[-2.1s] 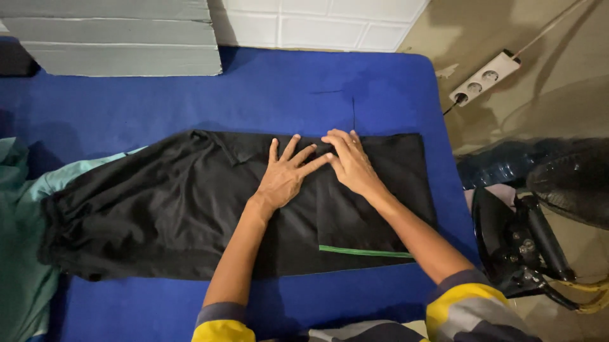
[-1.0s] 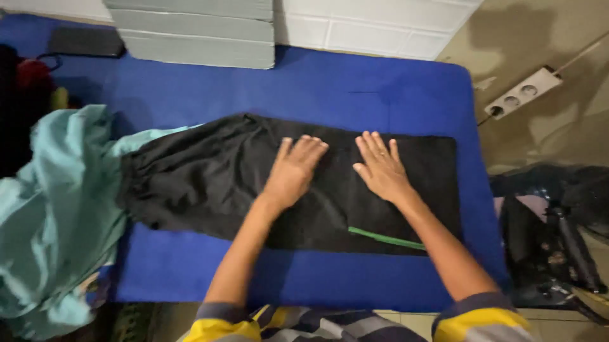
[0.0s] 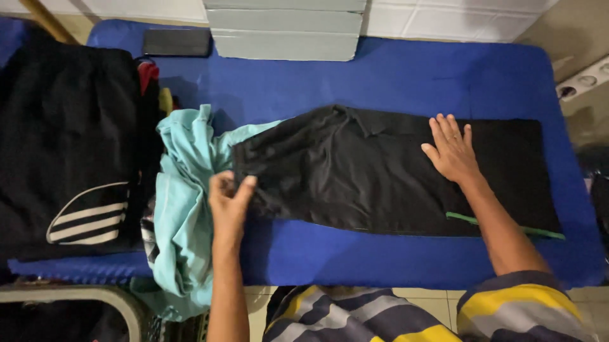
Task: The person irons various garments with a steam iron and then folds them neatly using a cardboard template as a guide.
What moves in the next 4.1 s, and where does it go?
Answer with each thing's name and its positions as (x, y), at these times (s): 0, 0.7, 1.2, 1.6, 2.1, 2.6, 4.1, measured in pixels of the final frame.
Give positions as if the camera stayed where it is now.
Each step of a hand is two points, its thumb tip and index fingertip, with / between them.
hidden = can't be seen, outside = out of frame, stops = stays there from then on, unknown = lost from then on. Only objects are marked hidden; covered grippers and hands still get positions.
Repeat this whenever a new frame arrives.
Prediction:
black pants with green stripe: (385, 173) (392, 174) (458, 169) (488, 172) (474, 178) (480, 178) (482, 172)
left hand: (249, 181)/(231, 176) (267, 172)/(250, 146) (531, 215)/(542, 195) (455, 183)/(458, 158) (441, 185)/(444, 162) (427, 121)/(417, 121) (416, 134)/(415, 119)
right hand: (424, 147)/(432, 120) (427, 144)/(433, 120) (514, 174)/(506, 168) (559, 178)/(560, 168) (560, 185)/(576, 166) (532, 152)/(537, 146) (530, 170)/(549, 145)

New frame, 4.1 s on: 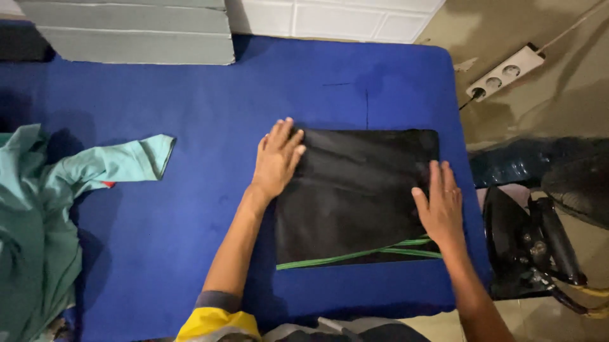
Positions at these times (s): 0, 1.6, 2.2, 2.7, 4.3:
black pants with green stripe: (357, 197) outside outside outside outside
light turquoise printed T-shirt: (36, 228) (36, 228) (36, 228) (21, 259) (163, 142)
left hand: (301, 150)/(301, 133) outside outside outside (92, 133)/(105, 140)
right hand: (416, 188)/(434, 161) outside outside (119, 181)/(123, 175) (237, 194)/(199, 121)

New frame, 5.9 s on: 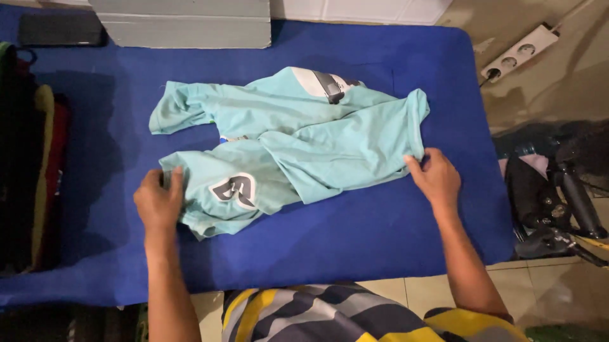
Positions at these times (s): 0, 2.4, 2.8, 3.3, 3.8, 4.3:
light turquoise printed T-shirt: (295, 147) (302, 128) (307, 161) (309, 154) (301, 152) (296, 147)
left hand: (178, 170)/(166, 177) outside (159, 71)/(151, 78) (216, 82)/(218, 64) (255, 65)/(257, 52) (254, 81)/(256, 60)
right hand: (406, 159)/(425, 154) (531, 18)/outside (442, 58)/(440, 51) (413, 56)/(418, 56) (432, 121)/(445, 119) (437, 138)/(452, 127)

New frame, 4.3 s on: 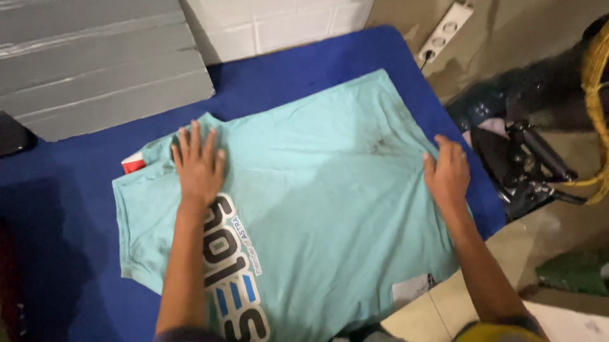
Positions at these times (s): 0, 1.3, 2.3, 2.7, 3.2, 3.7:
light turquoise printed T-shirt: (295, 214) (308, 219) (308, 219) (308, 219) (305, 221) (305, 210)
black steam iron with yellow hose: (514, 166) (426, 116) (156, 207) (242, 172) (424, 106) (349, 197)
left hand: (225, 156)/(219, 134) (165, 222)/(148, 206) (110, 300)/(99, 293) (135, 330)/(124, 323) outside outside
right hand: (424, 153)/(435, 140) (425, 95)/(440, 106) (91, 231)/(121, 202) (192, 180)/(224, 162) (414, 76)/(431, 99) (342, 211)/(353, 198)

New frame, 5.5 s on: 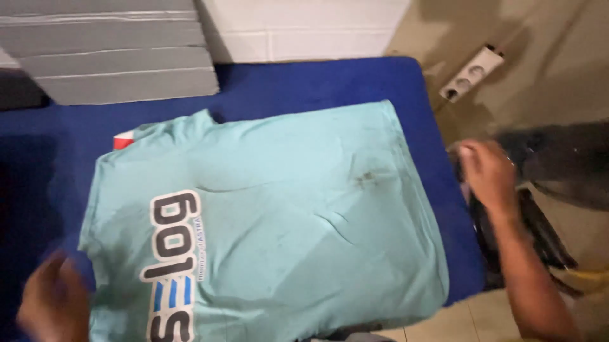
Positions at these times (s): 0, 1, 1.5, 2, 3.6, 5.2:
light turquoise printed T-shirt: (271, 228) (272, 247) (253, 225) (217, 183) (276, 256) (271, 302)
black steam iron with yellow hose: (533, 237) (533, 237) (533, 237) (533, 237) (533, 237) (498, 241)
left hand: (66, 265)/(61, 254) outside unknown

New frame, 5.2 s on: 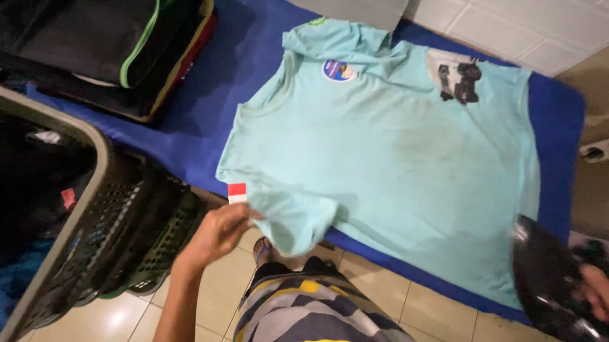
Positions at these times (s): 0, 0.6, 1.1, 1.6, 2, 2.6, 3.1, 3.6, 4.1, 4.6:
light turquoise printed T-shirt: (381, 157) (369, 162) (361, 148) (360, 165) (361, 158) (358, 155) (363, 152) (374, 159) (369, 161) (357, 154)
black steam iron with yellow hose: (557, 280) (227, 152) (248, 168) (337, 114) (339, 231) (438, 146) (404, 265) (523, 189) (485, 280) (556, 262)
left hand: (254, 222)/(260, 218) (227, 252)/(235, 250) (220, 248)/(229, 245) (221, 245)/(229, 243) (221, 243)/(233, 239) (227, 158)/(222, 141) (220, 154)/(217, 143) (222, 158)/(217, 149) (220, 158)/(213, 150) (209, 153)/(202, 145)
right hand: (567, 259)/(579, 296) (212, 132)/(250, 135) (242, 154)/(272, 154) (339, 85)/(359, 108) (347, 233)/(363, 224) (447, 113)/(460, 145) (410, 269)/(428, 256) (541, 156)/(543, 188) (495, 279)/(505, 279) (576, 236)/(582, 265)

